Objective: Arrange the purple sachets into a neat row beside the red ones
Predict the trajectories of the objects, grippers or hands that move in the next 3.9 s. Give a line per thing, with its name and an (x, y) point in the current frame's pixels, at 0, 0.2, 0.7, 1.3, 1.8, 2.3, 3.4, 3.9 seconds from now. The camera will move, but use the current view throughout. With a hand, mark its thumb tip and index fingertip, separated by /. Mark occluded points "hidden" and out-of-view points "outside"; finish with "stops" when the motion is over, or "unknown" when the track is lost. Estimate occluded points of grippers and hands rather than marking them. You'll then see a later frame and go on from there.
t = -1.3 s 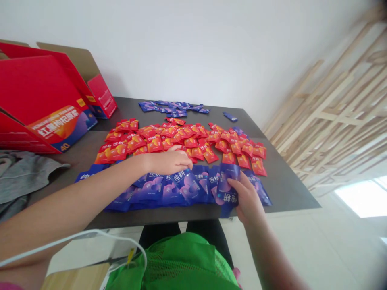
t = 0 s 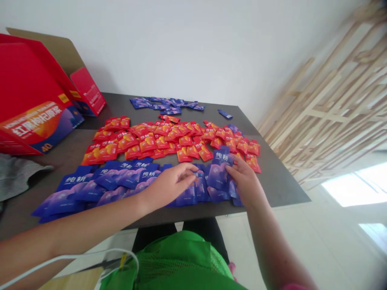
purple sachet: (219, 171) (207, 182) (204, 183) (187, 187) (187, 187) (187, 187) (183, 171) (183, 164)
row of purple sachets: (154, 185) (154, 185) (154, 185) (154, 185) (154, 185) (165, 187) (164, 174) (163, 167)
left hand: (197, 179)/(199, 174) (184, 175)/(188, 172) (178, 178)/(183, 175) (127, 194)/(129, 177) (140, 205)/(142, 182) (138, 214)/(140, 187) (176, 204)/(176, 178) (146, 199)/(145, 177)
right hand: (223, 166)/(224, 155) (211, 175)/(210, 165) (207, 179)/(206, 171) (205, 191)/(200, 182) (205, 193)/(201, 181) (202, 206)/(198, 186) (197, 188)/(192, 169) (198, 184)/(195, 166)

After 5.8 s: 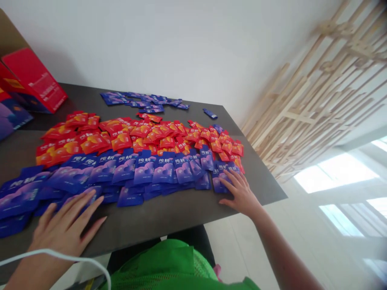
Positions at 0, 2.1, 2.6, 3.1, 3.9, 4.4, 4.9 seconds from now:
row of purple sachets: (142, 176) (131, 189) stops
bunch of purple sachets: (151, 108) (152, 112) (159, 104) (123, 75) (129, 196) (76, 270) (79, 262)
right hand: (220, 199)/(218, 178) (157, 116)/(154, 110) (157, 109)/(157, 105) (132, 90)/(134, 88) (128, 203)/(133, 194) outside/(65, 285) (67, 277)/(77, 272)

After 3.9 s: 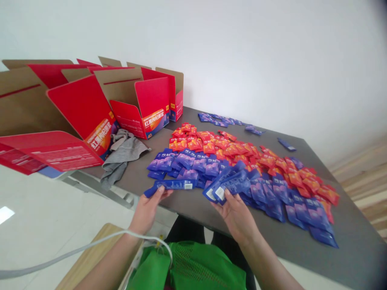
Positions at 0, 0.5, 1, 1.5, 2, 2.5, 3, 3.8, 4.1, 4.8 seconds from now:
bunch of purple sachets: (228, 184) (192, 213) (188, 210) (202, 201) (203, 200) (192, 201) (199, 198) (208, 182) (209, 187) (197, 199)
purple sachet: (170, 186) (176, 203) (169, 195) (162, 187) (166, 184) (164, 181) stops
purple sachet: hidden hidden hidden hidden hidden (180, 204) (167, 181) (172, 177) (173, 181) (171, 188)
left hand: (163, 187)/(166, 187) (175, 190)/(178, 195) (164, 191)/(158, 200) (156, 183)/(155, 190) (159, 180)/(155, 184) (181, 200)/(174, 212) (168, 191)/(165, 197) (181, 185)/(184, 176) (183, 193)/(185, 186) (193, 202)/(193, 187)
right hand: (225, 189)/(223, 185) (192, 219)/(183, 218) (188, 213)/(183, 215) (203, 206)/(197, 207) (203, 205)/(197, 206) (191, 206)/(185, 205) (198, 201)/(194, 200) (204, 187)/(200, 185) (207, 192)/(202, 191) (195, 210)/(189, 198)

